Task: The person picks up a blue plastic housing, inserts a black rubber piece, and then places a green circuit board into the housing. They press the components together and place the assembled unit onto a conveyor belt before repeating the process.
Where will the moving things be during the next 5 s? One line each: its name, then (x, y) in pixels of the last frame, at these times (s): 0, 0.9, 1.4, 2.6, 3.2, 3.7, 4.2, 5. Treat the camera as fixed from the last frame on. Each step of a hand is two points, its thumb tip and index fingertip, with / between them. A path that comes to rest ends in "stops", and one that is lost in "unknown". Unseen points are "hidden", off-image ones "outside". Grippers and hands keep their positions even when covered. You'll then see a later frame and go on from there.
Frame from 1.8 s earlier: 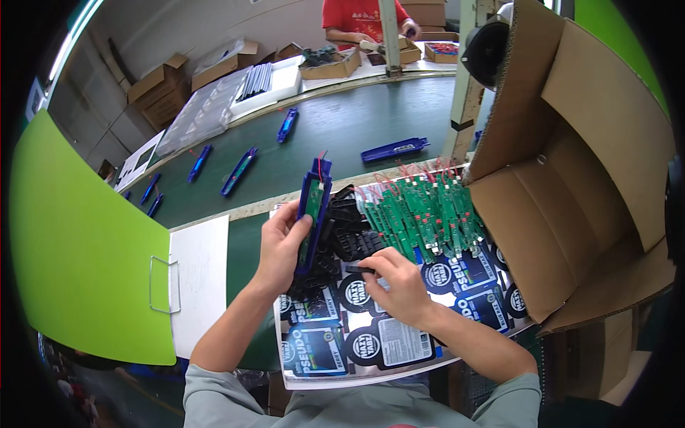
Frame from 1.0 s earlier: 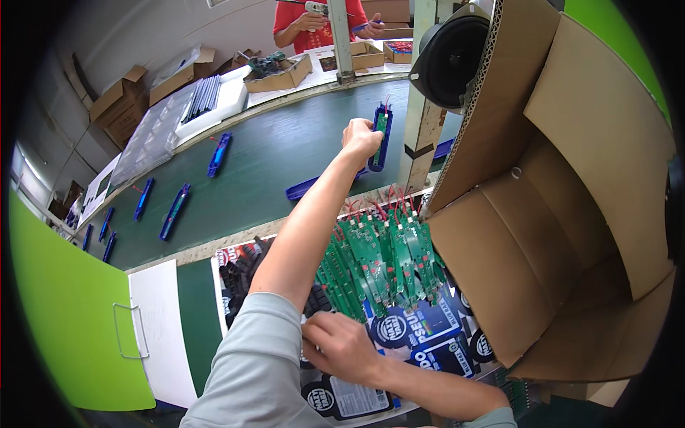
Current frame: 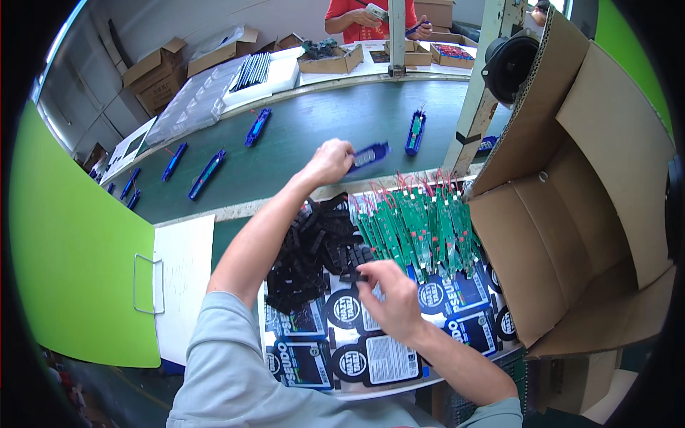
blue plastic housing: (359, 159) (295, 292) (286, 293) (309, 292) (293, 297) (285, 292) (295, 290) (303, 291)
black rubber piece: (353, 278) (341, 281) (321, 282) (332, 280) (326, 273) (318, 266) (323, 262) hidden
green circuit board with red wire: hidden hidden hidden hidden (320, 291) (300, 303) (303, 301) (316, 280)
left hand: (351, 158)/(349, 155) (320, 288)/(325, 266) (324, 290)/(325, 275) (323, 294)/(326, 280) (309, 281)/(328, 269) (298, 279)/(321, 269) (305, 280)/(324, 265) (314, 294)/(321, 270)
right hand: (362, 282)/(362, 268) (355, 279)/(354, 273) (336, 277)/(337, 275) (410, 200)/(417, 187) (341, 269)/(347, 234) (316, 293)/(319, 272) (321, 291)/(321, 270) (323, 277)/(348, 235)

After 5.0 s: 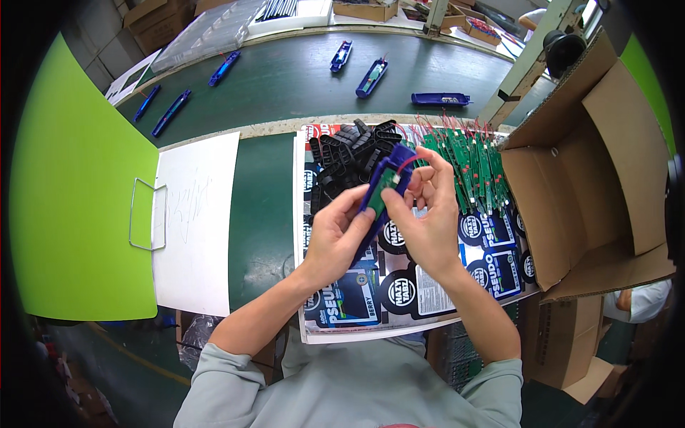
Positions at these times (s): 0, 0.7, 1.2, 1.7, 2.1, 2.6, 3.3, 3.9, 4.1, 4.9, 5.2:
blue plastic housing: (380, 200) (307, 163) (417, 86) (464, 88) (456, 91) (446, 88) stops
blue plastic housing: (440, 98) (440, 98) (440, 98) (440, 98) (440, 98) (430, 93) (408, 188) (402, 206) (412, 214) (408, 212) (404, 212)
black rubber piece: hidden (377, 208) (407, 216) (404, 220) (402, 223) (399, 227) (422, 207) (402, 212) (396, 220) (394, 217) (395, 214)
green circuit board with red wire: (381, 195) (310, 156) (424, 78) (465, 86) (459, 90) (448, 87) stops
left hand: (373, 212)/(379, 188) (305, 170)/(306, 152) (417, 83)/(416, 77) (462, 87)/(459, 85) (453, 85)/(444, 78) (390, 102)/(385, 97) (370, 214)/(374, 199) (388, 226)/(388, 216) (378, 229)/(378, 217) (383, 231)/(387, 215) (383, 229)/(387, 214)
right hand: (388, 192)/(419, 151) (389, 213)/(389, 200) (406, 224)/(408, 208) (397, 237)/(401, 223) (391, 244)/(395, 224) (399, 231)/(400, 221) (430, 207)/(435, 194) (412, 207)/(429, 190) (403, 214)/(424, 178) (455, 142)/(463, 133) (460, 143)/(460, 126)

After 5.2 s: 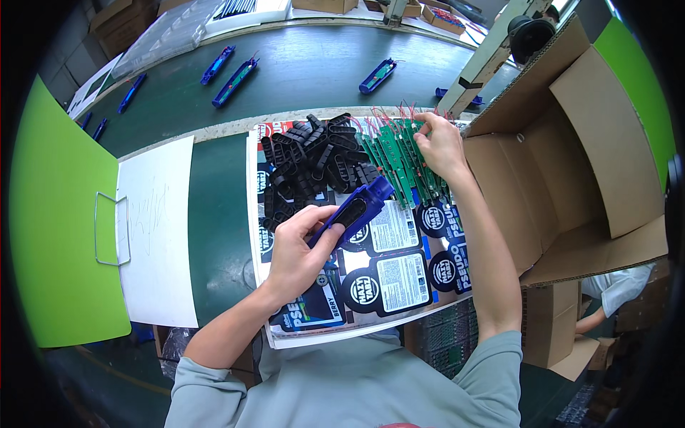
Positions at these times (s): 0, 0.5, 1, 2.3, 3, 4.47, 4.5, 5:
blue plastic housing: (351, 214) (330, 209) (320, 208) (342, 208) (272, 183) (389, 66) (390, 64) (434, 71)
black rubber piece: (350, 213) (343, 205) (342, 192) hidden hidden hidden hidden hidden
green circuit board with red wire: (426, 155) (445, 144) (351, 221) (348, 203) (281, 169) (346, 65) (351, 62) (424, 73)
left hand: (339, 229)/(342, 213) (336, 220)/(340, 205) (320, 205)/(337, 192) (338, 225)/(342, 200) (282, 186)/(281, 163) (350, 76)/(348, 65) (359, 69)/(356, 59) (425, 73)/(420, 68)
right hand: (417, 134)/(416, 116) (454, 124)/(461, 105) (369, 212)/(370, 183) (354, 202)/(387, 152) (346, 207)/(347, 196) (378, 222)/(378, 209) (377, 224)/(376, 210) (374, 238)/(375, 219)

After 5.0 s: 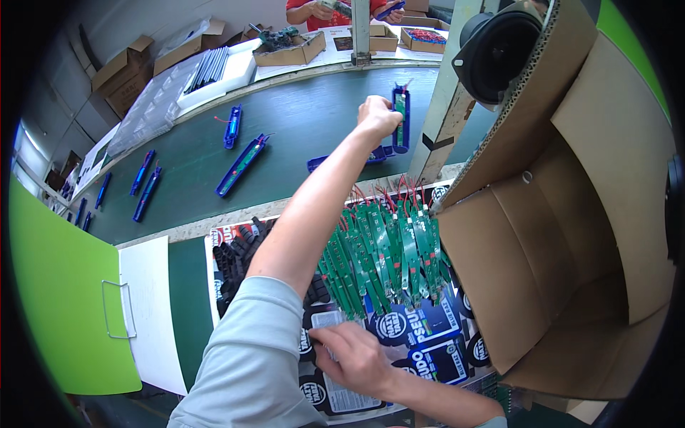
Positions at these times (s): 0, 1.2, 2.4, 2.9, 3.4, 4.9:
blue plastic housing: (400, 120) (373, 135) stops
blue plastic housing: (369, 156) (313, 178) (243, 356) (240, 369) (250, 366) (231, 363)
black rubber piece: hidden (330, 325) (295, 321) (294, 330) (298, 316) (289, 311)
green circuit board with red wire: hidden hidden hidden hidden (409, 261) (337, 303)
left hand: (398, 118)/(394, 111) (318, 168)/(316, 161) (294, 333)/(297, 311) (287, 333)/(285, 323) (290, 330)/(292, 319) (283, 327)/(288, 309)
right hand: (322, 347)/(316, 333) (332, 330)/(331, 320) (311, 317)/(312, 315) (304, 322)/(320, 288) (405, 238)/(409, 229) (342, 305)/(343, 279)

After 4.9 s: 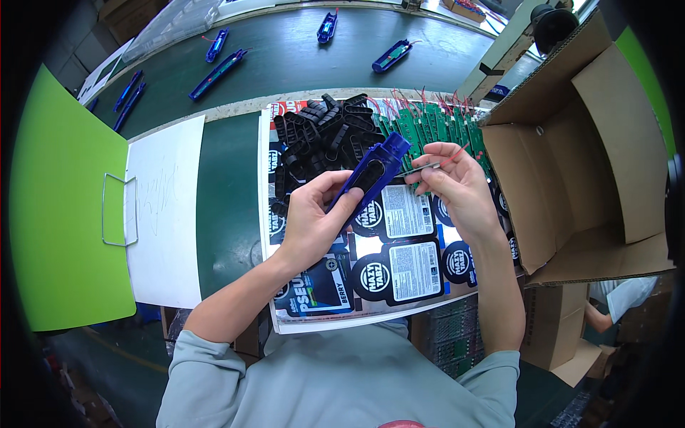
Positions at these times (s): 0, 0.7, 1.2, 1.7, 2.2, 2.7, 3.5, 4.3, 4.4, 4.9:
blue plastic housing: (366, 180) (370, 182) (370, 178) (368, 179) (369, 177) (369, 180) (369, 185) (367, 184) (362, 166) (293, 140)
green circuit board with red wire: (417, 170) (389, 196) (366, 200) (367, 199) (371, 192) (366, 199) (372, 180) (369, 179) (362, 160) (293, 129)
left hand: (360, 192)/(362, 178) (349, 178)/(365, 168) (345, 178)/(363, 167) (346, 178)/(364, 173) (348, 178)/(364, 171) (347, 178)/(364, 170) (363, 200)/(367, 175) (359, 195)/(363, 171) (350, 182)/(352, 154) (292, 140)/(290, 122)
right hand: (426, 168)/(423, 149) (407, 183)/(416, 158) (379, 188)/(387, 164) (384, 185)/(388, 165) (389, 179)/(395, 158) (382, 186)/(387, 166) (378, 180)/(390, 152) (371, 174)/(392, 140) (375, 170)/(399, 131) (327, 205)/(324, 191)

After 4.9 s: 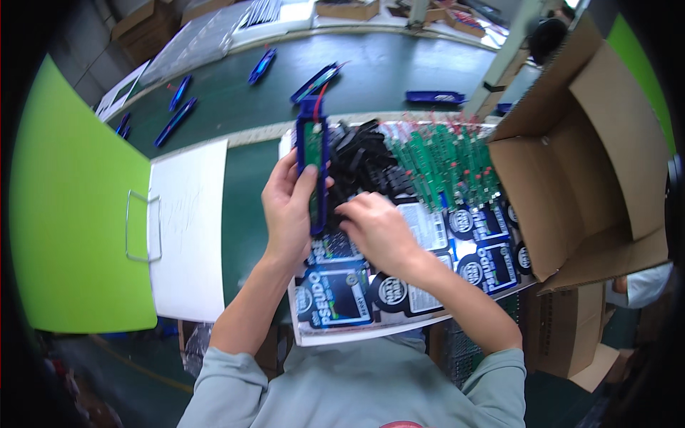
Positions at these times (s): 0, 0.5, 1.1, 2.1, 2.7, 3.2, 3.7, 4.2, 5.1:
blue plastic housing: (312, 166) (308, 165) (389, 89) (432, 86) stops
blue plastic housing: (435, 97) (435, 97) (435, 97) (435, 97) (401, 73) (365, 187) (365, 195) (373, 206) (372, 206)
black rubber piece: hidden (394, 206) (391, 227) hidden (412, 209) (413, 203) (370, 199) (371, 208) (370, 207)
green circuit board with red wire: (312, 155) (309, 157) (392, 80) (433, 84) stops
left hand: (312, 166)/(310, 149) (312, 168)/(311, 151) (396, 88)/(392, 77) (441, 84)/(431, 77) (391, 76)/(386, 74) (357, 211)/(360, 191) (366, 219)/(366, 203) stops
right hand: (346, 225)/(343, 212) (399, 217)/(394, 196) (397, 232)/(395, 221) (389, 247)/(391, 229) (410, 212)/(413, 200) (422, 203)/(425, 190) (382, 196)/(389, 191) (382, 201)/(400, 166) (441, 140)/(452, 135)

